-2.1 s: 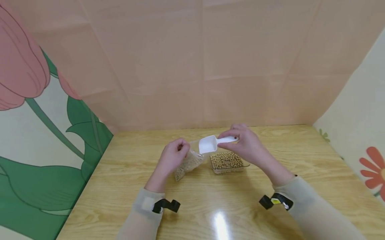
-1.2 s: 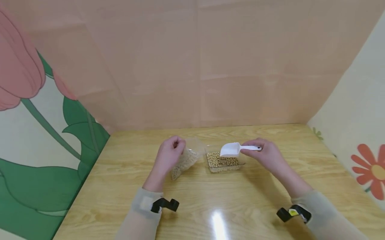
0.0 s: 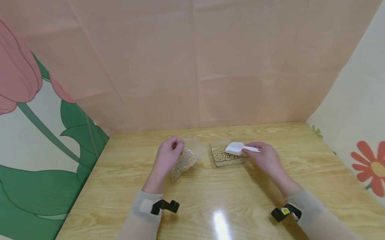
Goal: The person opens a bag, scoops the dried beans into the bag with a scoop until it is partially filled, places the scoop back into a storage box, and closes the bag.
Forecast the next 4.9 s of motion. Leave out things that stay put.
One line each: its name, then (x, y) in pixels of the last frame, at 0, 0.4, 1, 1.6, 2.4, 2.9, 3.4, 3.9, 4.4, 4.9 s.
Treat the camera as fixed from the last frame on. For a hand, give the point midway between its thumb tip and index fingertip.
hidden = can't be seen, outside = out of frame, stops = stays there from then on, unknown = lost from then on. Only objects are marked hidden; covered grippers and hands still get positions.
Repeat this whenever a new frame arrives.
clear zip bag with beans: (186, 159) (185, 159) (186, 158) (185, 158) (185, 156) (187, 157) (186, 158) (187, 154) (191, 155) (198, 155)
white plastic scoop: (239, 149) (240, 152) (236, 155) (234, 155) (237, 156) stops
left hand: (189, 146) (189, 146) (189, 145) (188, 145) (185, 140) (187, 138) (187, 140) (181, 137) (184, 135) (187, 140)
right hand: (251, 148) (254, 153) (251, 157) (248, 154) (225, 144) (207, 144) (202, 148) (204, 145) (210, 144) (218, 139)

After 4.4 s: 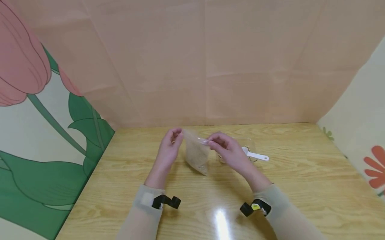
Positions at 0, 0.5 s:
right hand: (216, 143) (224, 138)

